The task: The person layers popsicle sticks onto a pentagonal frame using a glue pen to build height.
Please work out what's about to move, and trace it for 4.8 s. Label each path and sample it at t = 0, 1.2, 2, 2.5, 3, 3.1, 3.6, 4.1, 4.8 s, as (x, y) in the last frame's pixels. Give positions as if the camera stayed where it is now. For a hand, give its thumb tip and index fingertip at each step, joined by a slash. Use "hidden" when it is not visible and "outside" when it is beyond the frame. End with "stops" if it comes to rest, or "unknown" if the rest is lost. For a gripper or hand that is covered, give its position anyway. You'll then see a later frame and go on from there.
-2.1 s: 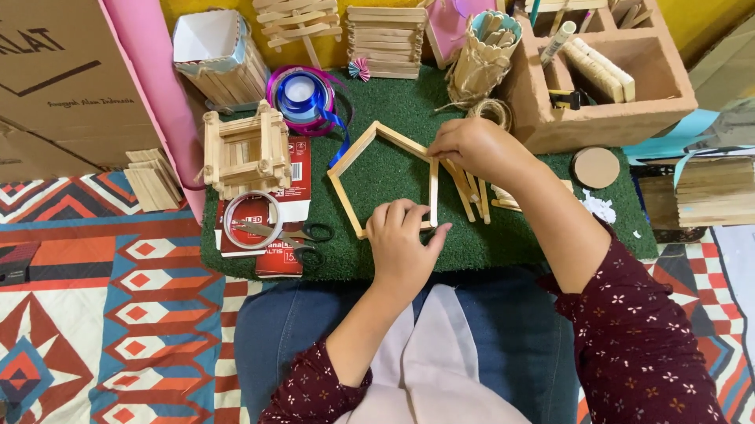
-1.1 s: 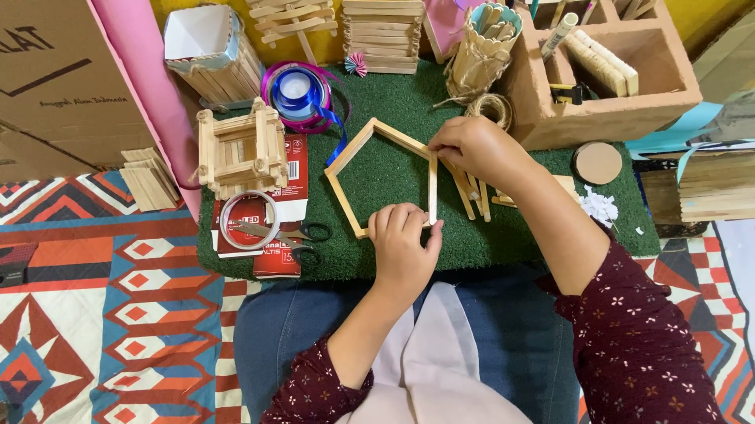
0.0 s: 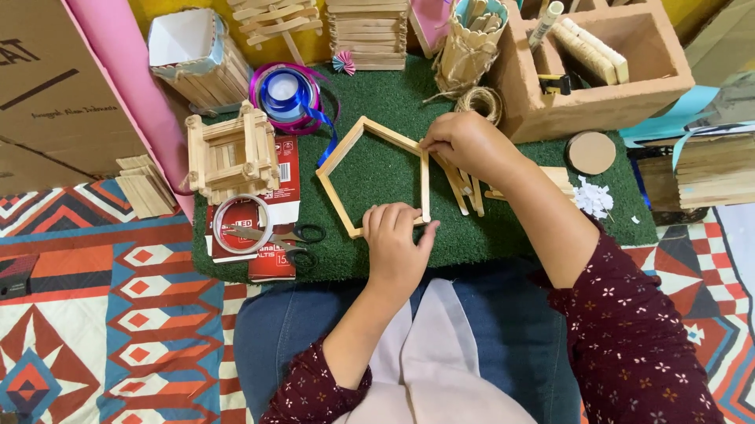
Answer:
popsicle stick with taped ends: hidden hidden (458, 163) (447, 203) (433, 255) (441, 262) (435, 276) (438, 282) (436, 285)
left hand: (437, 221)/(421, 214) (432, 218)/(430, 197) (443, 226)/(432, 197) (428, 236)/(418, 201) (440, 262)/(436, 266) (446, 274)/(445, 278) (438, 284)/(440, 285) (436, 295)/(438, 288) (435, 298)/(441, 294)
right hand: (429, 147)/(428, 149) (433, 153)/(426, 149) (463, 179)/(466, 176) (479, 212)/(472, 209) (454, 267)/(447, 260) (452, 265)/(449, 256) (441, 275)/(438, 265) (436, 282)/(441, 280) (436, 280)/(440, 282)

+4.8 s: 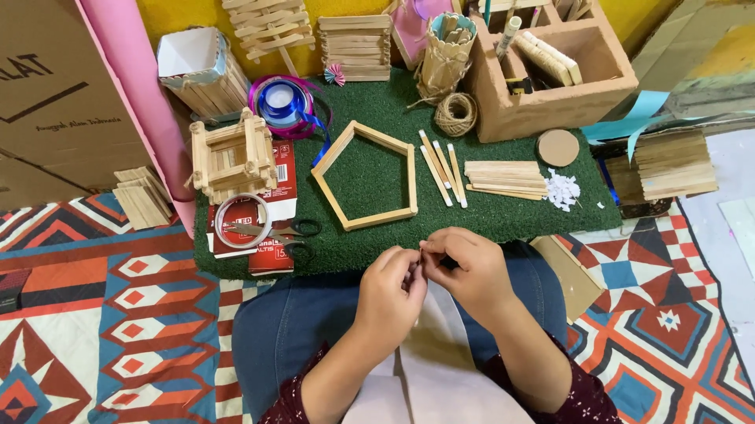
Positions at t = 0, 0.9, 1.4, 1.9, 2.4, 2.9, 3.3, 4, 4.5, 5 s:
popsicle stick with taped ends: (421, 256) (421, 252) (417, 282) (386, 263) (386, 262) (381, 248) (379, 244) (380, 259) (370, 262) (378, 277)
left hand: (421, 268)/(426, 263) (422, 275)/(422, 249) (419, 264)/(417, 259) (377, 244)/(375, 237) (377, 244)/(373, 238) (358, 233)/(359, 236) (414, 253)/(413, 245) (414, 259)/(411, 258) (403, 256)/(401, 255) (412, 261)/(407, 261)
right hand: (421, 251)/(425, 252) (420, 263)/(427, 250) (495, 219)/(489, 211) (578, 191)/(583, 192) (587, 186)/(581, 180) (426, 269)/(420, 254) (426, 255)/(424, 251) (419, 262)/(423, 253) (419, 256)/(418, 244) (410, 257)/(419, 248)

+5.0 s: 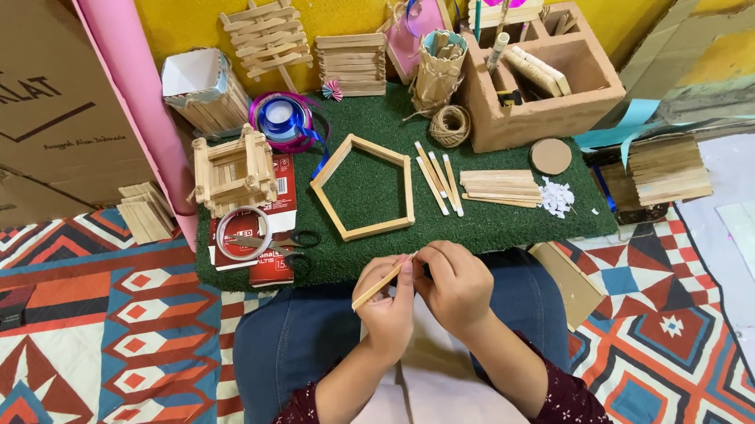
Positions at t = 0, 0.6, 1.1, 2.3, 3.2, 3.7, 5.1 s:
popsicle stick with taped ends: (379, 284) (359, 258) (357, 240) (332, 206) stops
left hand: (412, 267)/(407, 268) (388, 249)/(387, 258) (365, 247)/(362, 244) (324, 185)/(332, 184) (307, 189)/(318, 168) (309, 187)/(318, 169) (309, 183)/(322, 176)
right hand: (410, 264)/(419, 255) (552, 184)/(553, 186) (575, 192)/(567, 181) (352, 241)/(355, 225) (345, 229)/(343, 229) (346, 231)/(344, 229) (347, 235)/(340, 222)

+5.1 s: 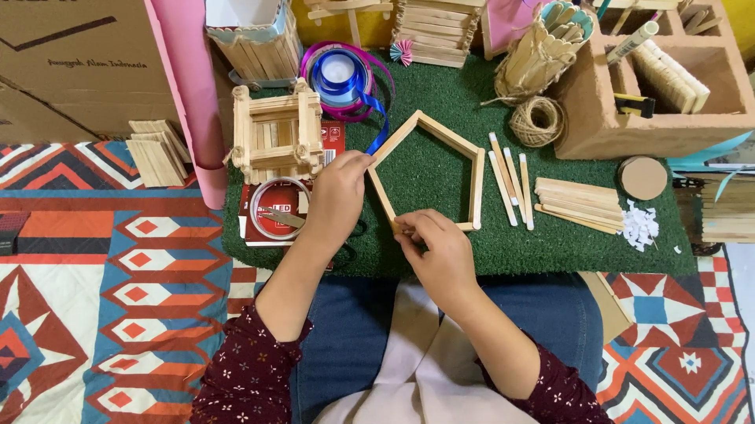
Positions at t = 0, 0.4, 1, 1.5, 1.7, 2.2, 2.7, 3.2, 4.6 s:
popsicle stick with taped ends: (504, 168) (504, 168) (504, 168) (504, 168) (504, 168) (504, 168) (510, 162) (511, 159) (470, 251)
left hand: (362, 164)/(379, 158) (361, 164)/(376, 153) (365, 167)/(376, 158) (365, 170)/(376, 161) (380, 183)/(385, 180) (391, 192)/(382, 178) (395, 191)/(388, 178) (412, 226)/(406, 186) (462, 279)/(469, 272)
right hand: (399, 235)/(396, 221) (399, 234)/(399, 224) (402, 234)/(394, 224) (399, 241)/(402, 218) (397, 238)/(401, 225) (394, 235)/(395, 225) (524, 190)/(523, 184) (524, 193)/(524, 194) (473, 256)/(478, 254)

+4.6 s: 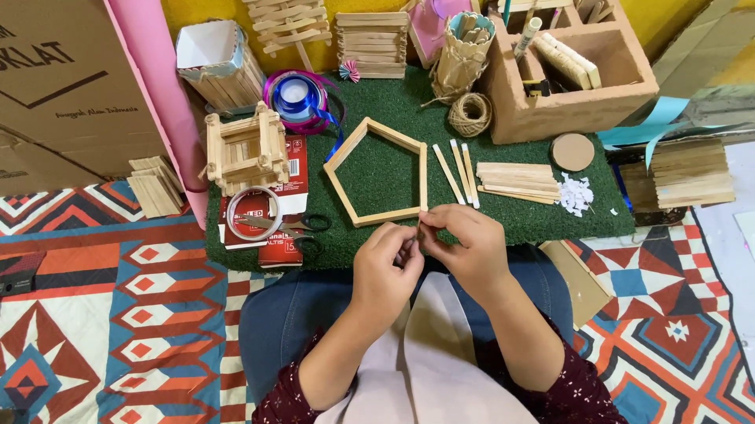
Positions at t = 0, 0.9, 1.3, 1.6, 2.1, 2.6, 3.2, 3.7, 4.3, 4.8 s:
popsicle stick with taped ends: (421, 221) (418, 230) (428, 243) (417, 257) (393, 240) (404, 235) (388, 259) (385, 261) (384, 262) (377, 257)
left hand: (415, 244)/(420, 237) (415, 247)/(420, 234) (430, 250)/(430, 245) (417, 242)/(414, 232) (384, 228)/(383, 220) (384, 226)/(380, 227) (423, 253)/(417, 262) (418, 251)/(412, 264) (417, 251)/(411, 265) (409, 243)/(404, 262)
right hand: (420, 222)/(422, 218) (423, 225)/(424, 227) (436, 232)/(438, 235) (545, 193)/(542, 188) (588, 190)/(583, 186) (528, 217)/(520, 211) (428, 254)/(422, 247) (416, 256)/(424, 251) (420, 249)/(422, 249) (425, 245)/(418, 241)

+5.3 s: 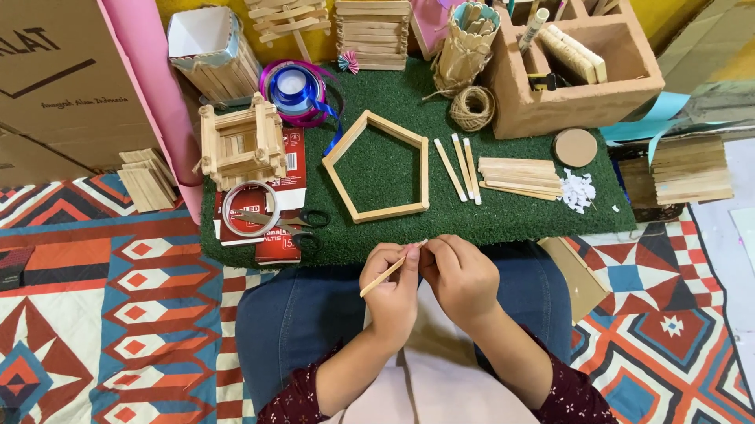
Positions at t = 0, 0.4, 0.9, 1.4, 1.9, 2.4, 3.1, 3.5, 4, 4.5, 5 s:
popsicle stick with taped ends: (389, 271) (391, 256) (368, 243) (388, 248) (398, 243) (397, 223) (388, 208) stops
left hand: (418, 245)/(412, 269) (418, 244)/(414, 261) (393, 235)/(391, 236) (407, 240)/(408, 245) (392, 237)/(390, 241) (396, 234)/(370, 215) (366, 216)/(362, 210) stops
right hand: (429, 239)/(425, 241) (452, 242)/(454, 242) (597, 183)/(604, 185) (468, 244)/(469, 236) (447, 245)/(441, 242) (438, 220)/(434, 216) (426, 205)/(420, 197) (425, 205)/(416, 195) (427, 209)/(421, 199) stops

